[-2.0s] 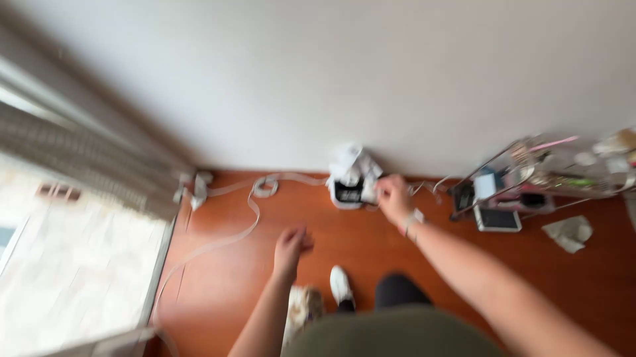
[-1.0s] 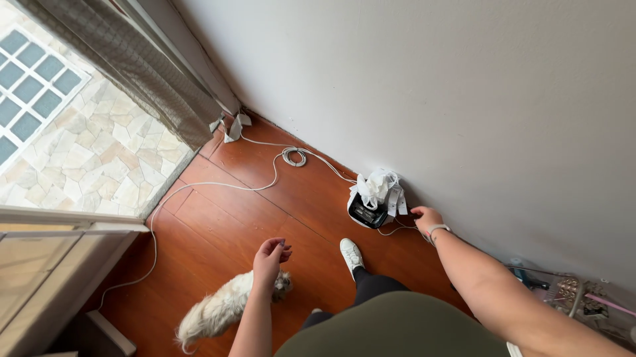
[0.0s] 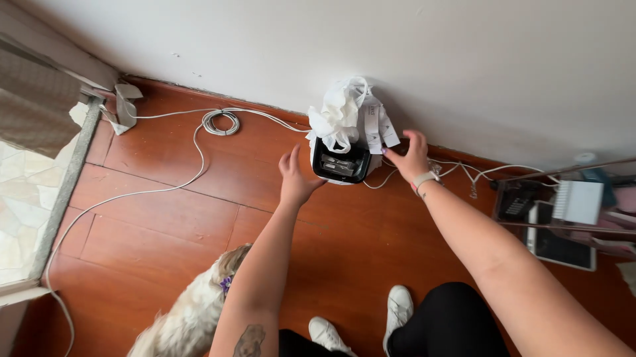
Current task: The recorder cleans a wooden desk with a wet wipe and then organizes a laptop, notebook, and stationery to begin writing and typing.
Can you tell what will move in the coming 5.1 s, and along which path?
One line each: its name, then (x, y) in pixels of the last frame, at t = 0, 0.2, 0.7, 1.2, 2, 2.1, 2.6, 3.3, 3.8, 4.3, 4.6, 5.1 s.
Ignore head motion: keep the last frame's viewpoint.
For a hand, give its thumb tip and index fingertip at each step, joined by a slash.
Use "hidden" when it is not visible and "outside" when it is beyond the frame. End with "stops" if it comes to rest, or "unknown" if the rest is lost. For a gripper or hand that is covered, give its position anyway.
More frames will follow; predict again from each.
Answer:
crumpled white plastic and tissue wad: (336, 116) (339, 103) (335, 79) (346, 150) (345, 134) (341, 136) (338, 140) (317, 137) (317, 137) (317, 137) (317, 137) hidden
white paper receipt: (378, 125) (365, 109) (354, 76) (347, 104) (347, 104) (347, 104) (347, 104) (347, 98) (321, 126) (313, 137) stops
black trash bin swing lid: (340, 162) (340, 162) (340, 162) (340, 162) (340, 162) (340, 162) (340, 162) (340, 162) (340, 162) (332, 123) (330, 130) (328, 137)
left hand: (325, 180)/(297, 143) (349, 141)/(325, 98) (356, 103)/(328, 67) (334, 155)/(334, 150) (334, 154)/(340, 144) (331, 152)/(336, 143) (343, 158)/(343, 158) (314, 186)/(315, 181) (320, 192)/(322, 187) (327, 193)/(329, 189) (327, 179)/(321, 164) (337, 170)/(328, 156)
right hand: (385, 151)/(405, 131) (359, 129)/(380, 102) (347, 90)/(353, 75) (361, 141)/(362, 129) (336, 170)/(345, 152) (333, 173)/(346, 159) (358, 140)/(354, 141) (348, 121)/(345, 124) (326, 140)/(330, 142) (336, 137)/(333, 126) (341, 140)/(335, 131) (342, 145)/(333, 139)

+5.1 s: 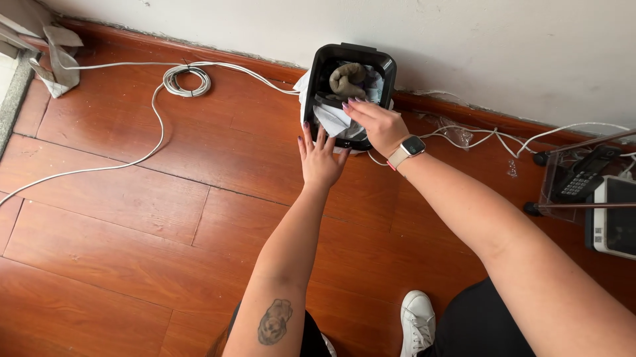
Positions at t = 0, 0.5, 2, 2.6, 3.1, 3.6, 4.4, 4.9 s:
black trash bin swing lid: (336, 101) (346, 108) (388, 142) hidden hidden hidden hidden hidden
left hand: (346, 149)/(334, 129) (338, 151)/(324, 129) outside outside outside outside outside outside
right hand: (359, 113)/(345, 105) (360, 135)/(344, 128) (395, 265)/(397, 248) outside outside outside outside outside

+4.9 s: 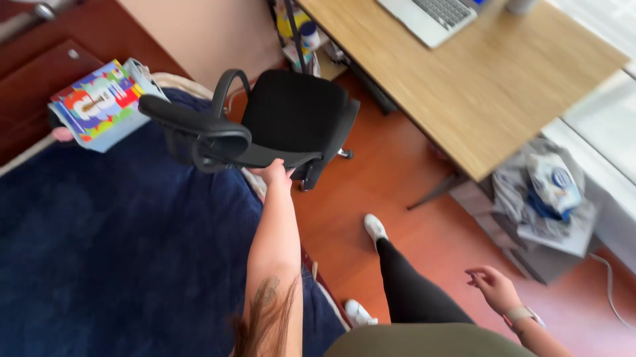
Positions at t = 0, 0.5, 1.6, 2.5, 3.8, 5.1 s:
black office chair: (273, 134) (307, 177) (351, 160) (351, 160) (276, 149) (252, 134)
left hand: (280, 169)/(249, 170) (287, 203)/(254, 197) outside outside (238, 164)/(236, 166) (220, 168)/(209, 159)
right hand: (475, 283)/(469, 278) (496, 307)/(491, 298) outside outside (435, 302)/(431, 298) (469, 226)/(471, 223)

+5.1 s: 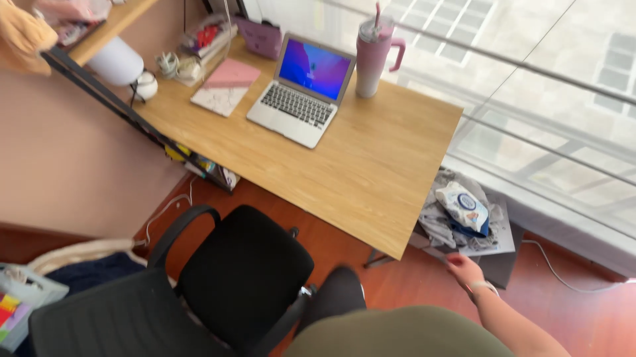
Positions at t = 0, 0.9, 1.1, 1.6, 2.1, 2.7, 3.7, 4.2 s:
pink tumbler with handle and straw: (373, 58) (373, 58) (373, 58) (389, 67) (440, 103) (432, 103) stops
laptop with marbled cover: (303, 92) (303, 92) (303, 92) (303, 92) (303, 92) (312, 92) (330, 98) (331, 98)
left hand: (177, 342)/(158, 338) (261, 152)/(263, 133) (262, 164)/(265, 145) (259, 170)/(265, 154) (261, 147)/(267, 133) (289, 124)/(280, 87) (299, 127)/(291, 96) (307, 117)/(309, 105)
right hand: (446, 261)/(445, 256) (387, 148)/(408, 131) (424, 74)/(421, 72) (416, 76)/(412, 79) (474, 119)/(470, 111) (375, 100)/(382, 98) (384, 89)/(376, 84) (373, 98)/(384, 99)

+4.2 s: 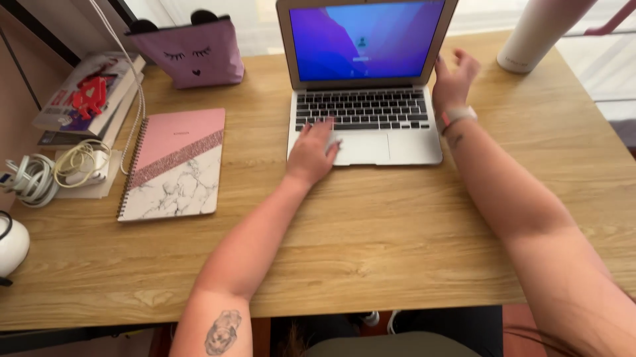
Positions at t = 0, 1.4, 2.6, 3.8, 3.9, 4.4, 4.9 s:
laptop with marbled cover: (364, 89) (382, 87) (370, 122) (374, 136) stops
pink and marble spiral notebook: (174, 165) (209, 170) (235, 177) (239, 208) stops
purple pencil case with a face: (191, 54) (191, 54) (191, 54) (213, 62) (207, 44) (393, 141) (405, 198)
left hand: (339, 143)/(332, 118) (279, 178)/(257, 155) (259, 210)/(261, 197) (192, 30)/(199, 38) (196, 19)/(198, 25) (371, 110)/(371, 110) (340, 178)/(339, 144)
right hand: (438, 56)/(453, 50) (417, 12)/(427, 23) (392, 158)/(378, 134) (350, 209)/(329, 182) (364, 189)/(345, 165) (448, 156)/(478, 99) (481, 161)/(460, 152)

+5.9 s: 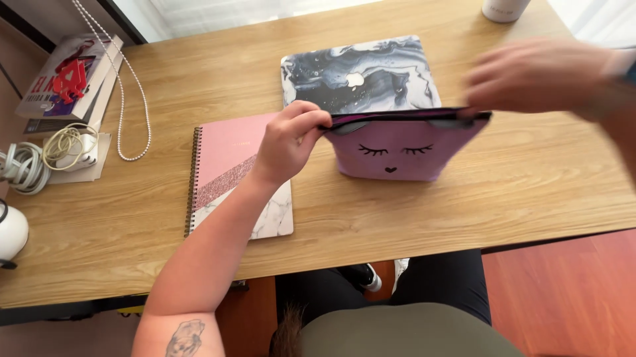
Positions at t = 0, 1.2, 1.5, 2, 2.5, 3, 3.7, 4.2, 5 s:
purple pencil case with a face: (396, 144) (422, 165) (424, 169) (428, 155) (418, 151) (419, 161) (424, 155) (417, 170) (404, 167)
gray pen with decorative topper: hidden hidden hidden (432, 147) (369, 69) (326, 118) (422, 161) (421, 180) (421, 180)
left hand: (323, 126)/(328, 121) (400, 157)/(398, 160) (401, 166)/(402, 161) (381, 157)/(379, 156) (372, 107)/(379, 89) (362, 122)/(369, 105) (363, 184)/(366, 177) (377, 202)/(371, 186) (417, 162)/(412, 157)
right hand: (483, 111)/(467, 111) (463, 183)/(429, 126) (464, 184)/(430, 130) (467, 167)/(437, 126) (466, 165)/(434, 128) (466, 177)/(428, 120) (458, 170)/(431, 119) (433, 195)/(425, 141) (419, 188)/(428, 138)

